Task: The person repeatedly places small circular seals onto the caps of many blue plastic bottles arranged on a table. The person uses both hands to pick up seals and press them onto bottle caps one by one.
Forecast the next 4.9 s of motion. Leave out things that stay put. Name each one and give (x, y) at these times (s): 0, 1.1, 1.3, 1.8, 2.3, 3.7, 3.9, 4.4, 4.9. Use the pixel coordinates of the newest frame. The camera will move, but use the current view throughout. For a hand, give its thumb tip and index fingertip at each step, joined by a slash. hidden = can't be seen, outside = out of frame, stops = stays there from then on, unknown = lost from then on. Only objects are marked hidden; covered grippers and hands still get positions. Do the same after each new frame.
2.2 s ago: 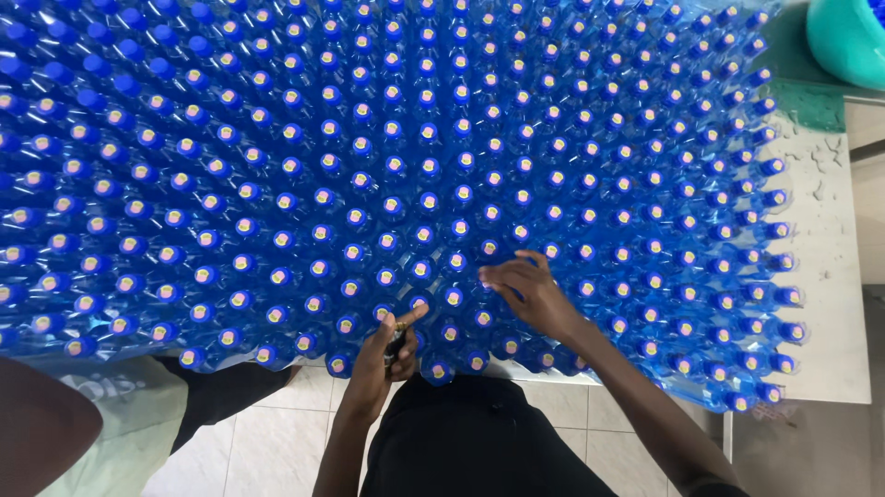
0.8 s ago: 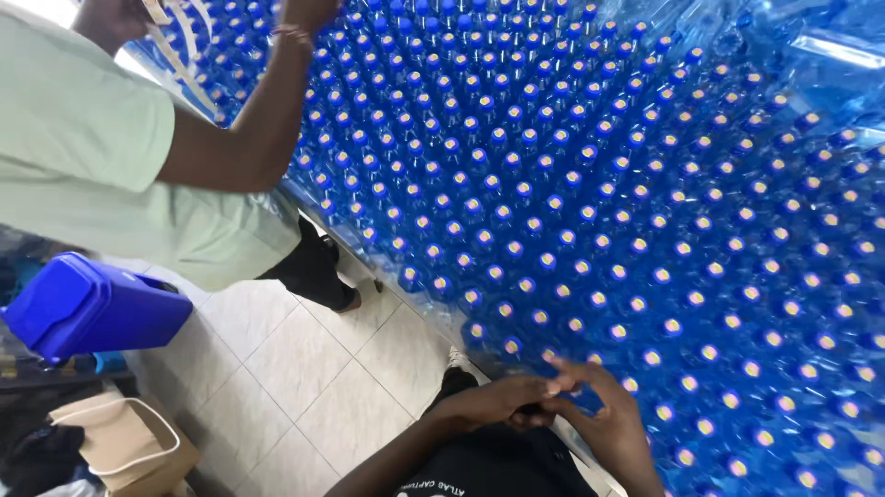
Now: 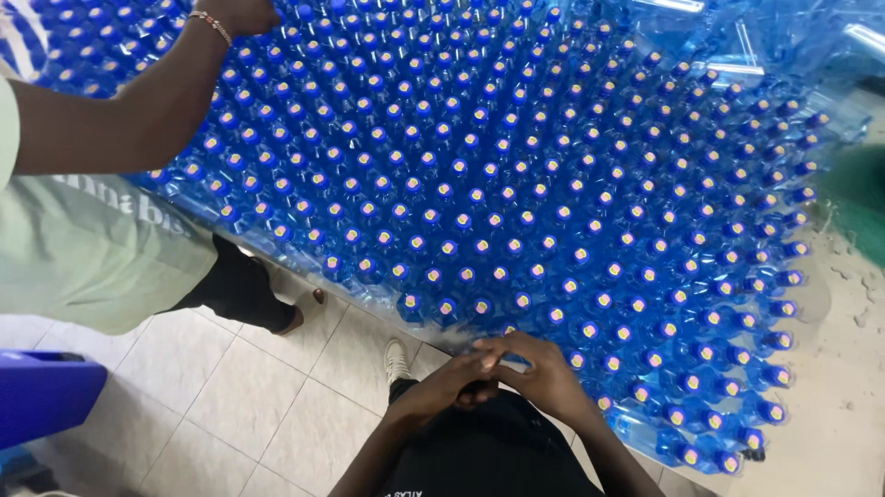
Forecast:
stack of small cap seals: (474, 387) (378, 313) (393, 310) (420, 332) (442, 366) (391, 334) (393, 339) (392, 357) (382, 355)
left hand: (497, 355)/(524, 351) (383, 281)/(416, 291) (396, 279)/(428, 287) (424, 298)/(450, 290) (450, 337)/(484, 332) (400, 306)/(428, 302) (401, 310)/(430, 301) (396, 329)/(439, 327) (396, 323)/(423, 340)
right hand: (490, 368)/(481, 351) (468, 284)/(461, 275) (464, 285)/(469, 278) (435, 324)/(439, 294) (457, 359)/(451, 333) (446, 318)/(451, 303) (421, 333)/(426, 302) (408, 352)/(404, 324) (395, 340)/(393, 312)

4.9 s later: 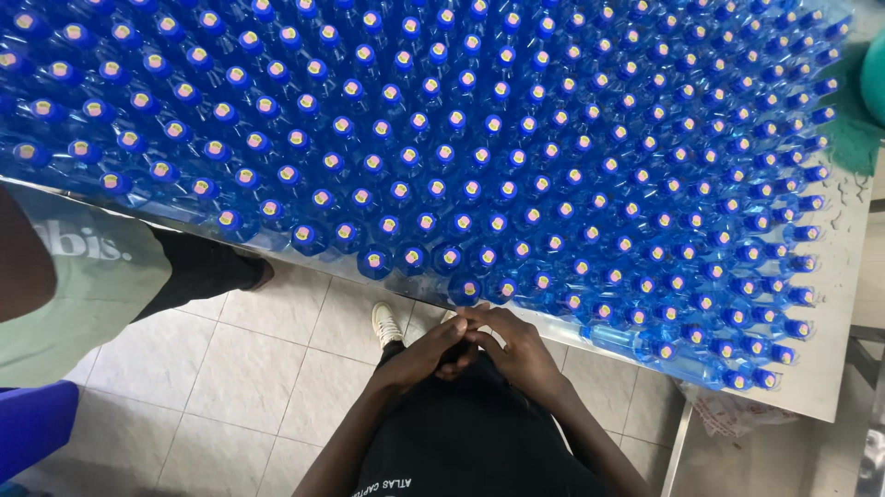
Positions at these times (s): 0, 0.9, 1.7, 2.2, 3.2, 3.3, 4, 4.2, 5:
stack of small cap seals: (455, 352) (433, 323) (446, 325) (413, 315) (417, 332) (422, 340) (478, 338) (496, 334) (459, 301)
clear plastic cap seal: hidden hidden hidden hidden hidden hidden hidden (512, 307) (505, 288)
left hand: (468, 318)/(491, 327) (432, 293)/(452, 275) (454, 303)/(461, 280) (406, 281)/(449, 278) (409, 279)/(461, 301) (420, 288)/(467, 314) (494, 318)/(497, 337) (516, 322)/(519, 336) (482, 299)/(488, 284)
right hand: (468, 335)/(461, 306) (483, 280)/(474, 262) (470, 302)/(472, 277) (473, 304)/(463, 284) (404, 383)/(424, 301) (405, 381)/(428, 299) (490, 337)/(491, 282) (513, 332)/(506, 282) (502, 284)/(501, 248)

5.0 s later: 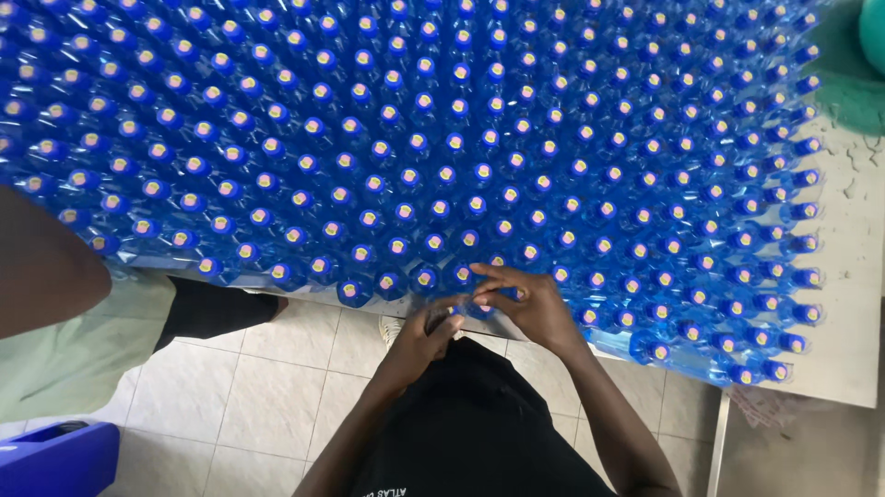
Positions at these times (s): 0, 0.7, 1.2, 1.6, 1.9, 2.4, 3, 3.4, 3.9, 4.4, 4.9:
stack of small cap seals: (437, 322) (413, 300) (433, 302) (423, 305) (433, 304) (445, 306) (408, 291) (411, 288) (436, 285) (463, 302) (434, 282)
clear plastic cap seal: (478, 305) (464, 264) (464, 272) (463, 274) hidden hidden hidden hidden hidden hidden hidden
clear plastic cap seal: hidden hidden hidden hidden hidden (454, 288) (471, 236) (473, 240) hidden hidden hidden
left hand: (459, 318)/(466, 301) (432, 295)/(442, 279) (453, 295)/(454, 272) (431, 271)/(445, 261) (424, 262)/(465, 275) (448, 274)/(479, 279) (397, 259)/(432, 254) (400, 257)/(435, 256) (428, 248)/(465, 249) (465, 266)/(495, 284) (413, 253)/(450, 246)
right hand: (475, 301)/(469, 266) (469, 263)/(457, 253) (464, 290)/(461, 264) (468, 294)/(449, 256) (441, 310)/(441, 264) (459, 290)/(457, 255) (479, 238)/(465, 228) (471, 251)/(472, 236) (453, 285)/(450, 247) (479, 286)/(469, 252) (482, 194)/(465, 180)

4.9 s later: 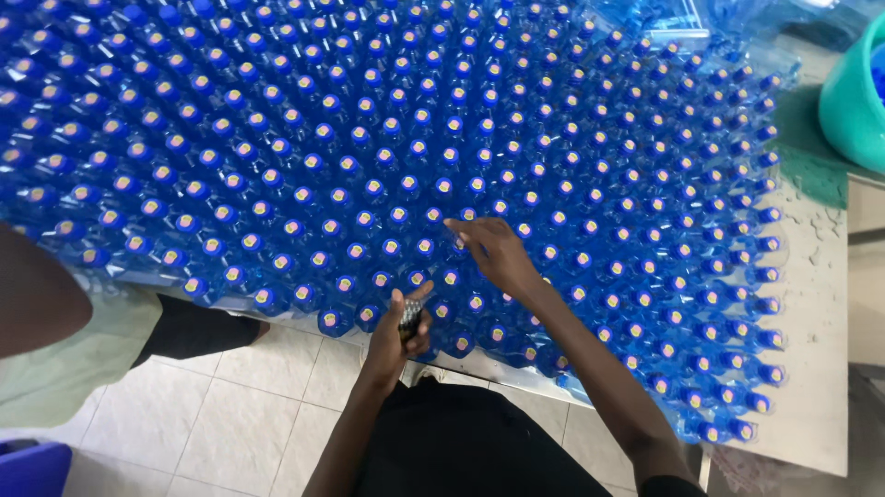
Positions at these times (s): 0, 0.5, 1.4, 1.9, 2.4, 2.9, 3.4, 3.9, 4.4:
stack of small cap seals: (411, 318) (399, 328) (423, 306) (433, 303) (394, 285) (394, 288) (421, 291) (431, 295) (399, 282)
clear plastic cap seal: hidden hidden hidden (439, 287) (467, 213) (471, 214) hidden hidden hidden
clear plastic cap seal: hidden hidden hidden hidden hidden hidden hidden (434, 272) (473, 174)
left hand: (392, 288)/(430, 284) (376, 299)/(418, 292) (421, 265)/(453, 271) (431, 269)/(462, 283) (382, 252)/(418, 255) (382, 255)/(418, 258) (408, 248)/(444, 249) (428, 257)/(465, 267) (387, 248)/(424, 253)
right hand: (463, 237)/(447, 223) (463, 258)/(462, 250) (428, 292)/(424, 259) (446, 282)/(438, 262) (475, 210)/(460, 203) (468, 227)/(472, 215) (428, 282)/(427, 245) (438, 274)/(431, 242) (477, 170)/(466, 155)

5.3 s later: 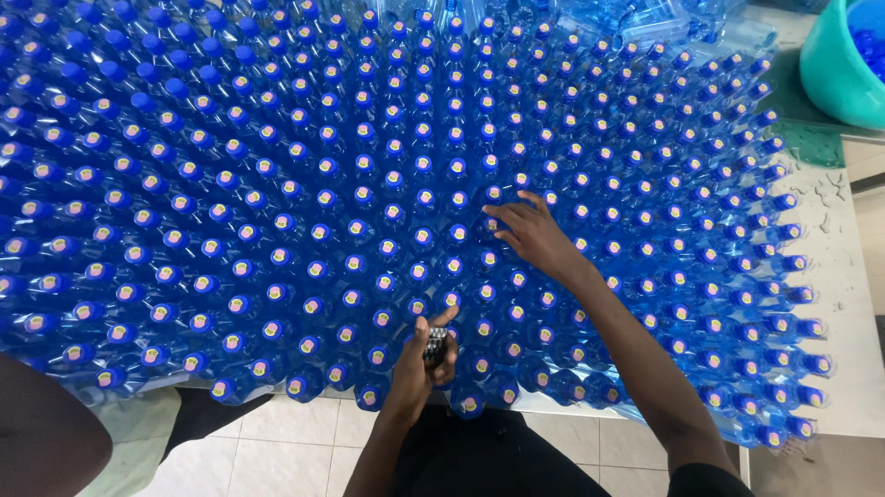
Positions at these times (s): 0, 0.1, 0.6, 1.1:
left hand: (418, 319)/(453, 304) (421, 323)/(457, 308) (413, 321)/(444, 302) (436, 330)/(457, 302)
right hand: (496, 235)/(484, 211) (497, 236)/(481, 211) (481, 253)/(469, 227) (450, 346)/(436, 316)

